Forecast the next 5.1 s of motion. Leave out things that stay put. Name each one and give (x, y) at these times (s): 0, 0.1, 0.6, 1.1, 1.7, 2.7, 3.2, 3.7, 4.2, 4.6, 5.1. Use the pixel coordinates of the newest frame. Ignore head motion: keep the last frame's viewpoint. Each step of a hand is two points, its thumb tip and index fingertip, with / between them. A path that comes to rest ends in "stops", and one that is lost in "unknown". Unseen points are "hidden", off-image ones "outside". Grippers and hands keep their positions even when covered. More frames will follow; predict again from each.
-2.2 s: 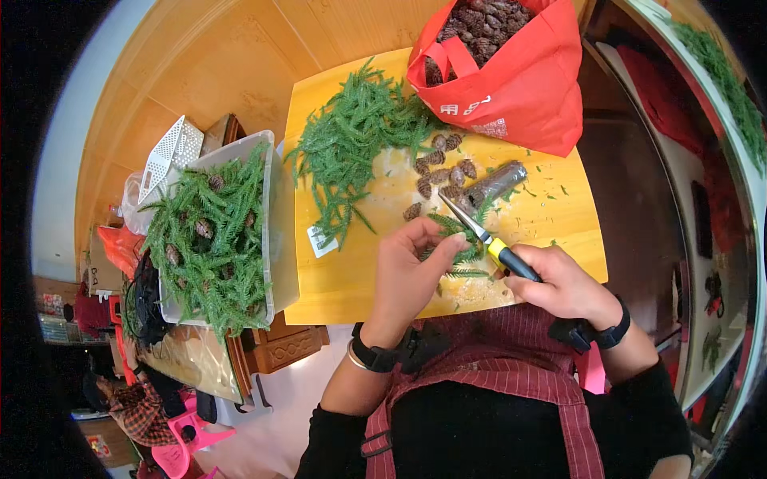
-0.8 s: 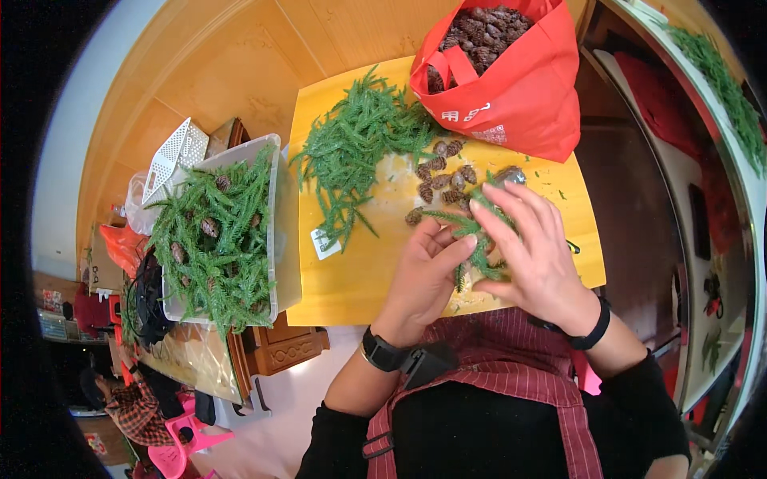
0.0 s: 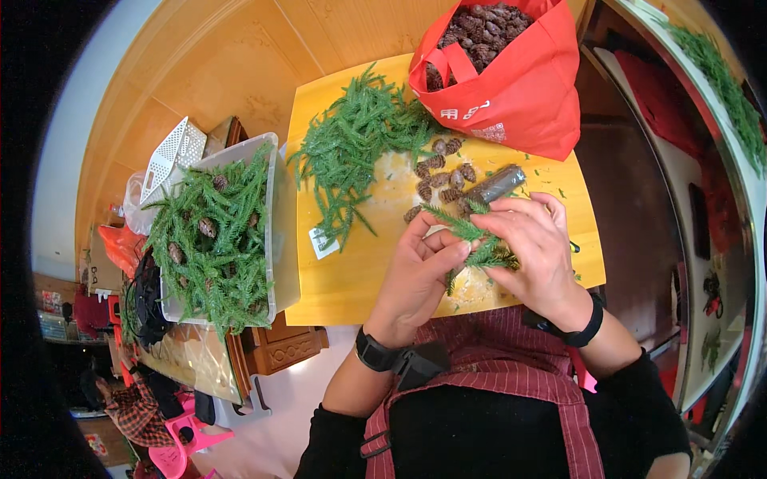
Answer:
green artificial pine sprig: (477, 242) (475, 244) (468, 261) (465, 270) (459, 262) (444, 267) stops
small brown pine cone: (412, 214) (412, 214) (412, 214) (412, 214) (412, 214) (413, 218) (399, 216) (379, 236) (395, 225) (407, 216) (413, 219)
thin brown wire piece: hidden hidden hidden hidden hidden hidden hidden hidden (448, 185) (441, 231) (440, 221)
left hand: (466, 248)/(453, 217) (463, 250)/(451, 221) (447, 264)/(455, 239) (449, 272)/(457, 238) (445, 275)/(442, 247) (415, 228)/(409, 216) (407, 228)/(404, 207) (387, 240)/(383, 221) (398, 236)/(389, 222) (426, 237)/(413, 198) (436, 240)/(414, 205)
right hand: (497, 264)/(484, 220) (493, 271)/(481, 222) (485, 294)/(478, 228) (489, 287)/(479, 229) (489, 267)/(480, 237) (472, 200)/(472, 194) (456, 210)/(452, 202) (457, 203)/(458, 205) (475, 180)/(485, 177) (469, 237)/(481, 231) (466, 231)/(479, 230)

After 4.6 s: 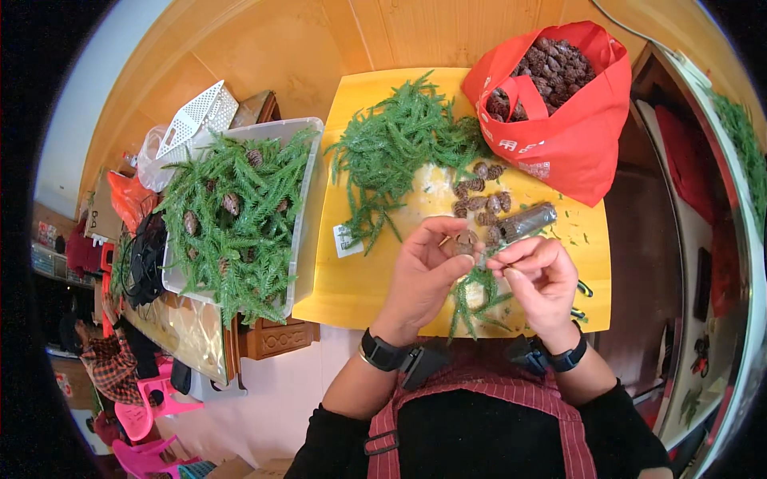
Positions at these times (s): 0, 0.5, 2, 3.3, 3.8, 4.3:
small brown pine cone: (465, 243) (473, 247) (484, 252) (491, 286) (495, 305) (501, 301)
thin brown wire piece: (484, 260) (482, 249) (468, 240) (486, 280) (492, 308) (506, 311)
left hand: (468, 262)/(460, 221) (478, 267)/(462, 229) (460, 250)/(469, 231) (461, 260)/(481, 268) (477, 283)/(491, 295) (477, 288)/(498, 286)
right hand: (509, 270)/(522, 267) (505, 263)/(518, 265) (504, 263)/(518, 264) (489, 301)/(476, 239) (497, 349)/(465, 262) (514, 355)/(471, 265)

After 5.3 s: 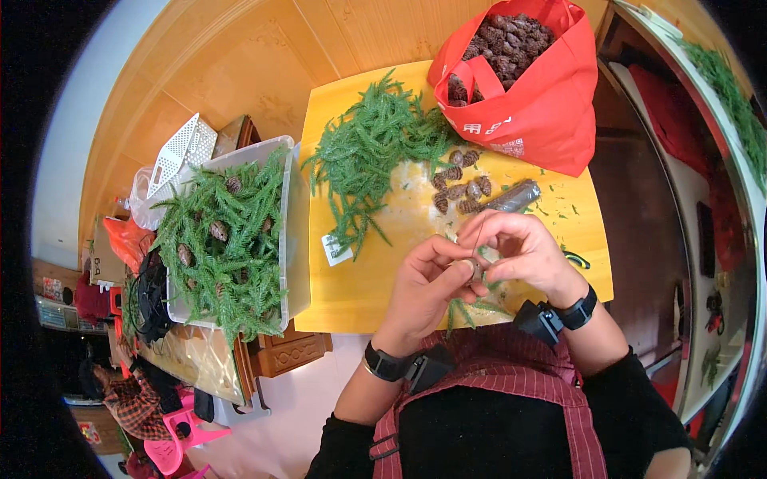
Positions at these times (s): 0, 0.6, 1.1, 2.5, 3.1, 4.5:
yellow and black needle-nose pliers: (572, 259) (572, 259) (572, 259) (540, 257) (566, 258) (536, 260)
small brown pine cone: (473, 272) (474, 271) (479, 272) (461, 255) stops
thin brown wire piece: (472, 259) (469, 260) (473, 260) (472, 247) (484, 238) (475, 235)
left hand: (465, 264)/(467, 255) (466, 266)/(464, 260) (471, 267)/(469, 261) (458, 254)/(457, 241) (450, 245)/(460, 236) (442, 237)/(456, 226)
right hand: (487, 281)/(473, 246) (497, 266)/(480, 252) (495, 271)/(486, 256) (553, 282)/(560, 239) (577, 285)/(584, 275) (536, 287)/(559, 281)

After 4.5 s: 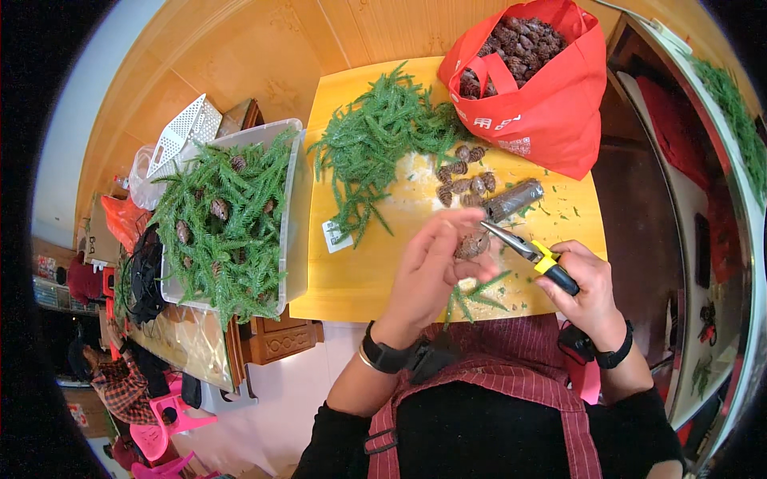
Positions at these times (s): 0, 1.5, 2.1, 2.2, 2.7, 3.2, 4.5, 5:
yellow and black needle-nose pliers: (538, 255) (554, 258) (571, 248) stops
green artificial pine sprig: (472, 286) (472, 286) (472, 286) (472, 286) (478, 252) (494, 250) (493, 256) (494, 242)
small brown pine cone: (471, 244) (468, 233) (500, 259) (513, 252) (546, 247) (520, 281) (524, 285) (516, 282)
left hand: (448, 225)/(462, 216) (470, 245)/(456, 218) (504, 274)/(489, 252) (499, 278)/(481, 261) (462, 274)/(456, 276) (466, 266)/(474, 239) (475, 247)/(475, 235) (479, 238)/(473, 224)
right hand: (537, 283)/(560, 277) (565, 284)/(575, 272) (522, 249)/(500, 232) (535, 240)/(510, 228) (562, 234)/(547, 229) (525, 272)/(517, 268) (531, 273)/(520, 273) (512, 292)/(515, 272)

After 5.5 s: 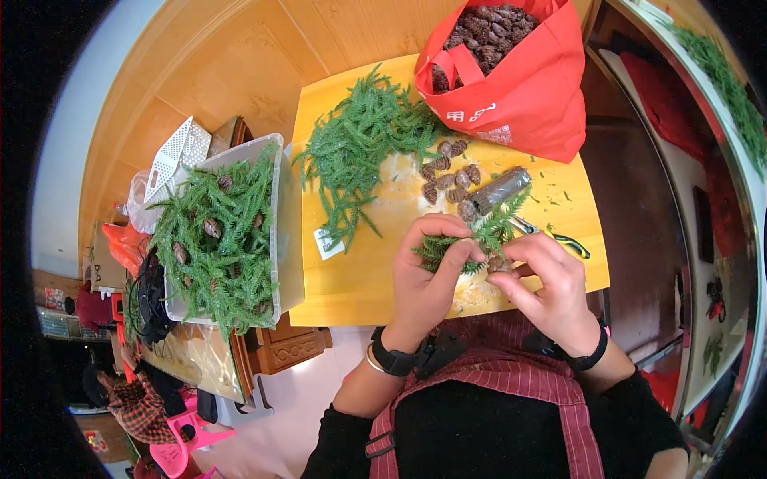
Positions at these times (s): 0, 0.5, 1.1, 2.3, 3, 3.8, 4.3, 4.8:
green artificial pine sprig: (477, 242) (480, 240) (480, 243) (481, 241) (489, 245) (498, 257) (508, 280) (506, 278)
small brown pine cone: (499, 263) (500, 257) (501, 254) (495, 253) (507, 256) (501, 271) (514, 294) (515, 292)
left hand: (467, 246)/(461, 232) (472, 244)/(467, 233) (476, 248)/(471, 234) (475, 246)/(472, 238) (487, 259)/(475, 244) (497, 278)/(483, 265) (505, 301)/(499, 288) (509, 303)/(502, 286)
right hand: (496, 280)/(507, 258) (497, 268)/(509, 250) (495, 265)/(522, 235) (495, 266)/(517, 242) (499, 266)/(520, 250) (522, 277)/(553, 215) (522, 298)/(513, 270) (522, 294)/(526, 275)

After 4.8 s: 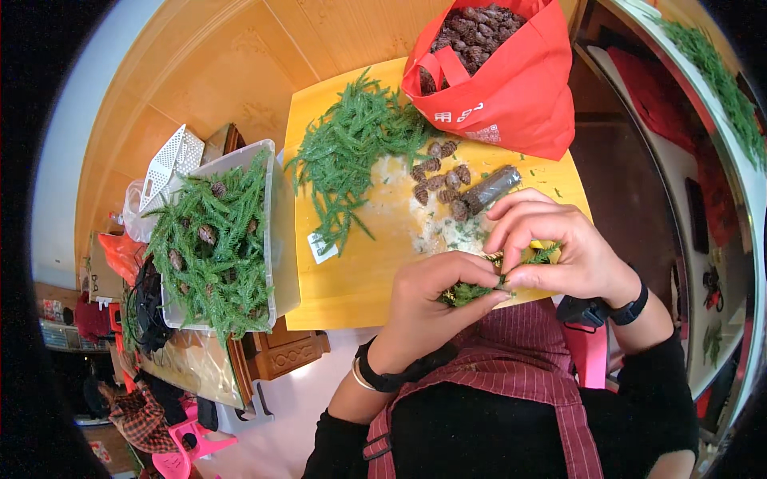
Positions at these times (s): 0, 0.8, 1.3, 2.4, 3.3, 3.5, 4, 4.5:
yellow and black needle-nose pliers: (538, 247) (530, 234) (558, 233) (548, 269) (552, 260) (548, 244) (540, 247) (582, 225)
green artificial pine sprig: (494, 273) (476, 253) (483, 279) (489, 312) (479, 286) (460, 256) (457, 241) (450, 254)
small brown pine cone: (505, 287) (490, 295) (482, 300) (473, 331) (479, 309) (475, 303) (465, 290) (454, 277)
left hand: (500, 299)/(492, 282) (483, 270)/(470, 255) (481, 294)/(469, 267) (475, 321)/(477, 289) (484, 301)/(470, 274) (471, 265)/(462, 252) (469, 258)/(453, 241) (453, 271)/(439, 250)
right hand: (512, 289)/(515, 271) (547, 253)/(556, 214) (574, 260)/(574, 258) (566, 293)/(566, 277) (563, 278)/(581, 267) (568, 262)/(590, 260) (567, 287)/(571, 274) (610, 272)/(613, 248)

